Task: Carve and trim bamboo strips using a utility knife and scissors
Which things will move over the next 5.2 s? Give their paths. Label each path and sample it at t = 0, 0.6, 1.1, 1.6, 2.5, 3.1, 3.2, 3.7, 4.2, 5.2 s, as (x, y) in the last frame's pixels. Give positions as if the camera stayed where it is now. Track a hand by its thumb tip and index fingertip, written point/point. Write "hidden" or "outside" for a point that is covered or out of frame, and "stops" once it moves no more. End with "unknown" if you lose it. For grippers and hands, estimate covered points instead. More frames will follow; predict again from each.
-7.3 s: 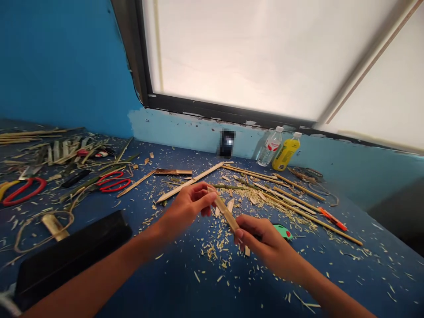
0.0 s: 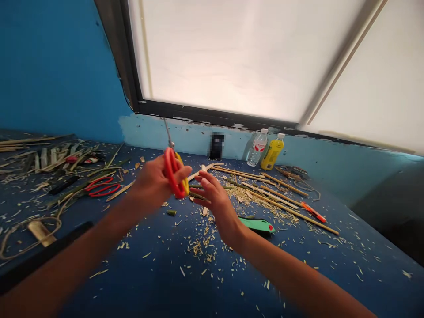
scissors with red and yellow handles: (174, 164) (229, 191) (215, 236) (226, 229) (249, 215) (244, 221) (245, 219) (238, 218) (225, 208) (212, 198)
short pointed bamboo strip: hidden hidden (204, 220) (178, 174) (236, 189) (236, 190) (235, 190) (231, 190) (218, 184) hidden
left hand: (188, 166)/(186, 164) (190, 183)/(192, 187) (214, 202)/(219, 205) (182, 178)/(187, 187) (237, 195)/(228, 210) (230, 196)/(223, 205) (228, 197)/(223, 205) (225, 197)/(219, 203) (206, 193)/(207, 200) (202, 189)/(203, 182)
right hand: (202, 179)/(196, 173) (218, 217)/(217, 191) (213, 286)/(195, 240) unknown

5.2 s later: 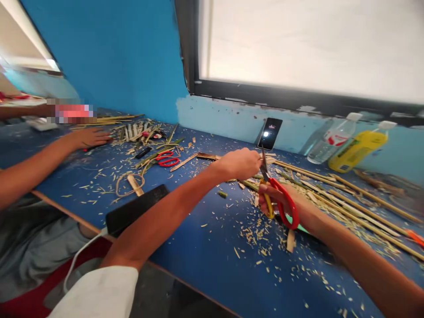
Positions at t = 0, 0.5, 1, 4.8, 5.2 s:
scissors with red and yellow handles: (272, 187) (271, 185) (267, 182) (259, 183) (270, 180)
left hand: (260, 175)/(259, 168) (260, 175)/(258, 169) (258, 175)/(258, 170) (251, 176)/(248, 172) (271, 144)/(255, 160)
right hand: (261, 186)/(258, 193) (258, 189)/(261, 193) (256, 186)/(256, 189) (249, 188)/(249, 188) (266, 181)/(257, 185)

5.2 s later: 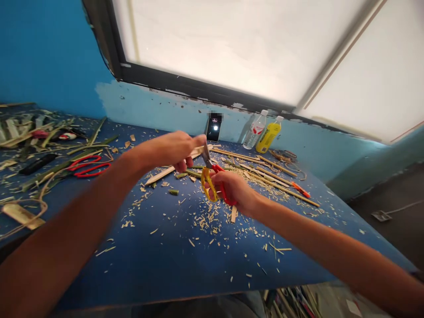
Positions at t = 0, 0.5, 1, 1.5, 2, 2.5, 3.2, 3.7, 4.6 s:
scissors with red and yellow handles: (212, 172) (237, 183) (224, 193) (217, 195) (220, 185) (230, 198) (232, 202) (232, 199) hidden
short pointed bamboo strip: hidden (243, 164) (203, 200) (195, 197) (203, 187) (210, 177) (218, 182) (218, 182) (210, 186)
left hand: (207, 140)/(198, 156) (226, 175)/(224, 176) (252, 224)/(227, 181) (232, 205)/(224, 196) (235, 208)/(227, 180) (214, 178)/(221, 196) (218, 188)/(217, 197) (209, 192)/(212, 193) (210, 190)/(212, 209)
right hand: (208, 174)/(203, 179) (252, 189)/(221, 189) (224, 223)/(220, 188) (216, 218)/(204, 193) (223, 216)/(215, 183) (231, 219)/(226, 189) (225, 236)/(228, 185) (226, 236)/(230, 184) unknown

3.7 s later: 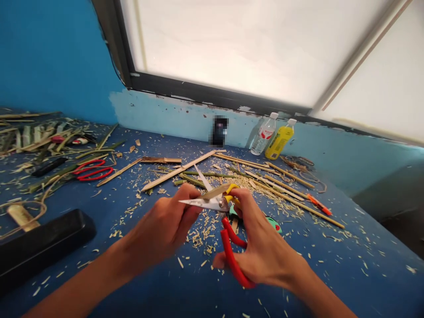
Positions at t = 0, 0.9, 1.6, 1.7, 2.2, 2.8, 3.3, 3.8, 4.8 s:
scissors with red and yellow handles: (227, 215) hidden (221, 236) (219, 236) (216, 226) (206, 216) (221, 234) (230, 261) (222, 283)
short pointed bamboo strip: (209, 194) (197, 199) (201, 213) (200, 213) (197, 201) (176, 207) (203, 211) (213, 303) (183, 311)
left hand: (197, 205)/(201, 207) (194, 205)/(197, 228) (206, 216)/(203, 237) (207, 216)/(202, 238) (204, 205)/(193, 229) (189, 192)/(189, 217) (200, 213)/(197, 242) (203, 265)/(205, 275) (194, 261)/(186, 291)

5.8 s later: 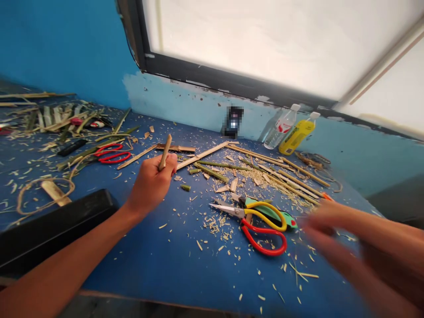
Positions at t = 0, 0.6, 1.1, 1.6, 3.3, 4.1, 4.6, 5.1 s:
scissors with red and yellow handles: (252, 222) (252, 222) (252, 222) (239, 214) (229, 214) (209, 202) (207, 197) (202, 196)
short pointed bamboo strip: (164, 155) (146, 144) (105, 92) (179, 155) (205, 191) (201, 193) (200, 188) (194, 178)
small black object: hidden hidden (173, 197) hidden (170, 183) hidden hidden hidden
left hand: (182, 157)/(180, 166) (171, 148)/(163, 170) (96, 90)/(133, 113) (184, 155)/(192, 163) (206, 191)/(211, 216) (207, 196)/(217, 213) (201, 193)/(204, 211) (198, 182)/(193, 205)

